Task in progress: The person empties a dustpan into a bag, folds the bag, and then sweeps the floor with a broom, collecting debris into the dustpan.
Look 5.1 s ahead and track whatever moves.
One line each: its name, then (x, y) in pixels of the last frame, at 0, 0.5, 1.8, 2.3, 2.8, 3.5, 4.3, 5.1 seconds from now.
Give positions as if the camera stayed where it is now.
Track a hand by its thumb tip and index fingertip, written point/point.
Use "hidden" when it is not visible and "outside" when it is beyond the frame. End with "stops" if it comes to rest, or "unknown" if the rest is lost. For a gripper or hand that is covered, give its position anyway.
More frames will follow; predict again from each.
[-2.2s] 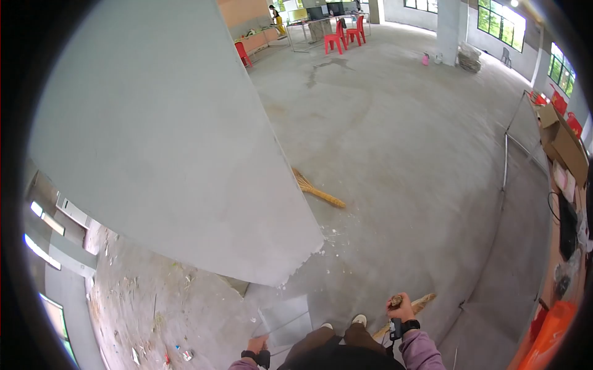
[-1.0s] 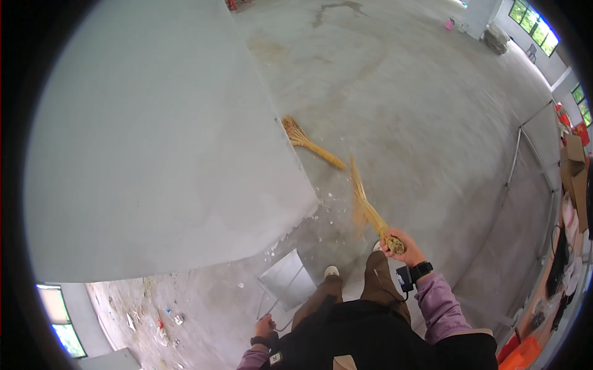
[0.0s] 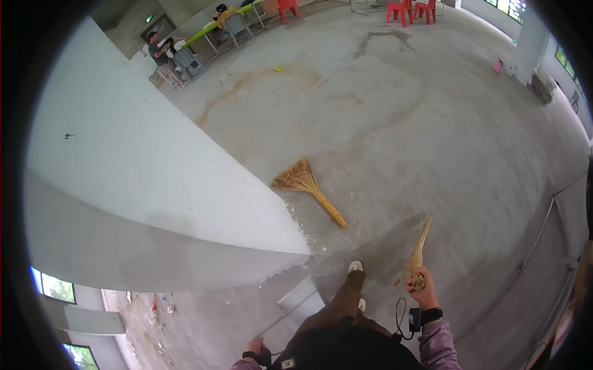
light straw hand broom: (416, 259) (414, 207) (341, 97) (301, 86) (307, 82) (321, 58) (329, 49) (312, 38)
metal dustpan with wire handle: (303, 301) (304, 297) hidden (334, 214) (340, 179) (327, 145) (299, 129) (298, 107)
left hand: (261, 337)/(261, 341) (287, 335)/(285, 334) (358, 280)/(359, 285) (359, 247)/(361, 254) (370, 193)/(364, 199) (341, 158)/(339, 163) (304, 134)/(303, 138) (298, 108)/(298, 113)
right hand: (419, 269)/(416, 273) (422, 205)/(420, 209) (340, 99)/(341, 101) (310, 85)/(311, 87) (323, 71)/(324, 76) (331, 57)/(332, 59) (327, 55)/(328, 56) (316, 39)/(316, 40)

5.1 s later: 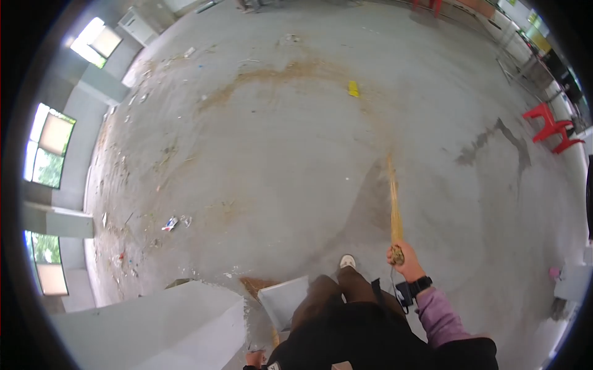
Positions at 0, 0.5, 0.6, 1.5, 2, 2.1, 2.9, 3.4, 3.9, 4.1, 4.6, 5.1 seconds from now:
light straw hand broom: (397, 225) (380, 192) (367, 182) (379, 145) (322, 121) (331, 124) (311, 149) (363, 145) (312, 135) (301, 127) (379, 121) (337, 103)
metal dustpan with wire handle: (283, 301) (286, 282) (284, 278) (280, 226) (289, 223) (286, 222) (282, 217) (278, 214) (279, 213) (277, 215) (280, 209) (289, 195)
left hand: (262, 350)/(261, 349) (264, 327)/(264, 327) (268, 323)/(266, 323) (266, 276)/(266, 281) (277, 267)/(277, 270) (277, 264)/(278, 267) (275, 257)/(275, 260) (272, 251)/(274, 258) (274, 249)/(276, 256) (273, 251)/(274, 256) (276, 246)/(277, 250) (295, 231)/(296, 237)
right hand: (396, 244)/(395, 247) (367, 226)/(367, 214) (355, 221)/(356, 213) (367, 175)/(366, 166) (344, 145)/(344, 150) (353, 151)/(354, 156) (327, 173)/(329, 176) (370, 164)/(369, 164) (326, 158)/(326, 160) (327, 145)/(327, 148) (383, 133)/(383, 134) (339, 127)/(341, 129)

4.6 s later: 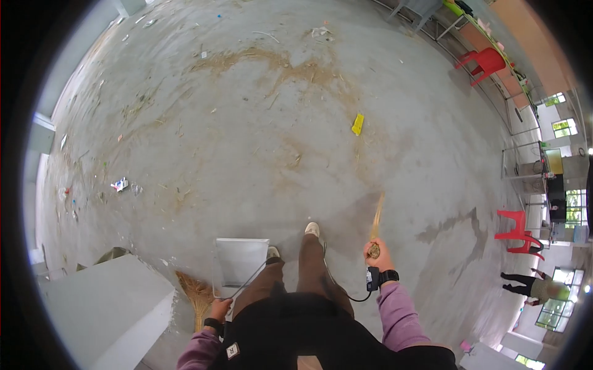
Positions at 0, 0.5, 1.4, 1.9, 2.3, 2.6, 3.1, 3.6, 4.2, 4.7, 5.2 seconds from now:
light straw hand broom: (376, 227) (345, 184) (406, 199) (360, 155) (393, 170) (415, 176) (367, 137) (393, 129) (409, 133) (406, 104) (438, 127)
metal dustpan with wire handle: (242, 261) (255, 253) (264, 243) (269, 237) (282, 211) (283, 192) (275, 192) (284, 176) (307, 165) (316, 160) (329, 155)
flattened yellow carton: (358, 124) (358, 124) (358, 124) (358, 124) (358, 124) (358, 124) (368, 89) (325, 82) stops
left hand: (231, 301)/(231, 302) (254, 298)/(253, 301) (260, 289)/(256, 292) (259, 281)/(254, 282) (263, 254)/(261, 258) (262, 241)/(262, 246) (254, 227)/(252, 230) (258, 209)/(257, 213) (299, 208)/(298, 211) (307, 199)/(306, 202) (317, 189)/(317, 195)
right hand: (374, 241)/(373, 241) (336, 217)/(337, 220) (388, 225)/(391, 217) (364, 189)/(365, 193) (392, 203)/(390, 206) (402, 197)/(404, 190) (356, 166)/(356, 169) (393, 160)/(392, 163) (386, 152)/(387, 150) (421, 131)/(418, 134) (426, 139)/(427, 140)

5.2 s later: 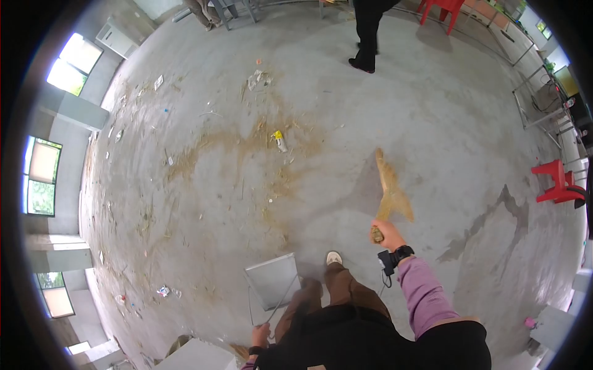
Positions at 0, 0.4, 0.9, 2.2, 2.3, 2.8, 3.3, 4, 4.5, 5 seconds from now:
light straw hand broom: (389, 197) (335, 204) (378, 165) (391, 115) (403, 114) (367, 108) (270, 130) (296, 86) (279, 94) (237, 114)
metal dustpan with wire handle: (274, 280) (282, 266) (276, 248) (281, 208) (281, 207) (289, 217) (289, 240) (271, 233) (286, 205) (303, 220)
flattened yellow carton: (280, 141) (280, 141) (280, 141) (280, 141) (280, 141) (280, 141) (241, 116) (243, 184) stops
left hand: (267, 323)/(269, 327) (267, 309)/(267, 312) (263, 283)/(263, 286) (275, 256)/(277, 262) (279, 256)/(280, 262) (299, 270)/(297, 273) (303, 279)/(303, 281) (306, 268)/(305, 267) (322, 228)/(329, 233) (333, 240)/(339, 239)
right hand: (371, 230)/(372, 230) (341, 245)/(341, 248) (370, 198)/(371, 198) (390, 140)/(390, 145) (398, 131)/(399, 135) (350, 132)/(351, 134) (281, 163)/(283, 165) (302, 96)/(306, 98) (275, 121)/(279, 122) (258, 106)/(262, 108)

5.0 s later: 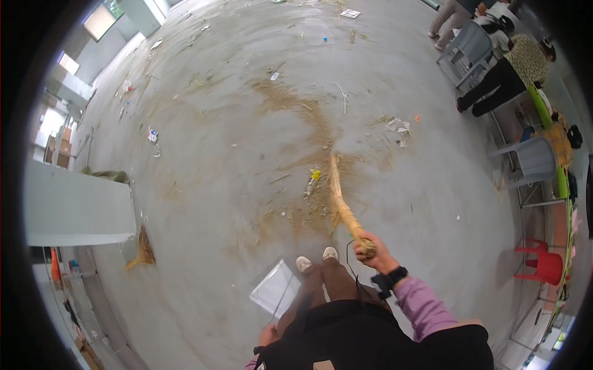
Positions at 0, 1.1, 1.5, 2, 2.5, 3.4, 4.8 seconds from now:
light straw hand broom: (343, 208) (332, 226) (322, 235) (369, 191) (415, 184) (371, 185) (328, 223)
metal dustpan with wire handle: (276, 289) (270, 279) (266, 280) (269, 278) (298, 273) (306, 271) (305, 301)
left hand: (273, 324)/(276, 328) (269, 319)/(272, 323) (266, 318)/(270, 322) (276, 317)/(278, 321) (319, 309)/(326, 312) (327, 310)/(331, 314) (327, 314)/(333, 320)
right hand: (360, 235)/(359, 240) (357, 263)/(357, 266) (332, 260)/(334, 263) (390, 219)/(386, 223) (409, 186)/(411, 190) (396, 200)/(397, 203) (352, 231)/(355, 231)

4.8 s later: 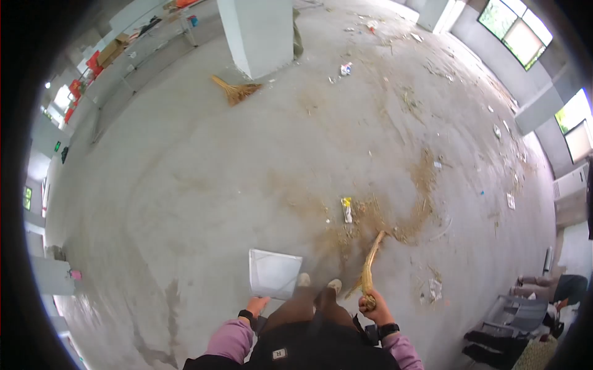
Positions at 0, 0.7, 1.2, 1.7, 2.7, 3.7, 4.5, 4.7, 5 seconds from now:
light straw hand broom: (368, 270) (350, 249) (366, 253) (380, 257) (398, 263) (401, 258) (396, 258) (394, 275) (388, 277)
metal dustpan with wire handle: (274, 274) (277, 279) (312, 304) (342, 321) (363, 332) (359, 331) stops
flattened yellow carton: (347, 209) (347, 209) (347, 209) (347, 209) (347, 209) (366, 219) (385, 234) stops
left hand: (268, 298)/(264, 306) (285, 306)/(282, 307) unknown
right hand: (370, 292)/(370, 295) (380, 284)/(378, 282) unknown

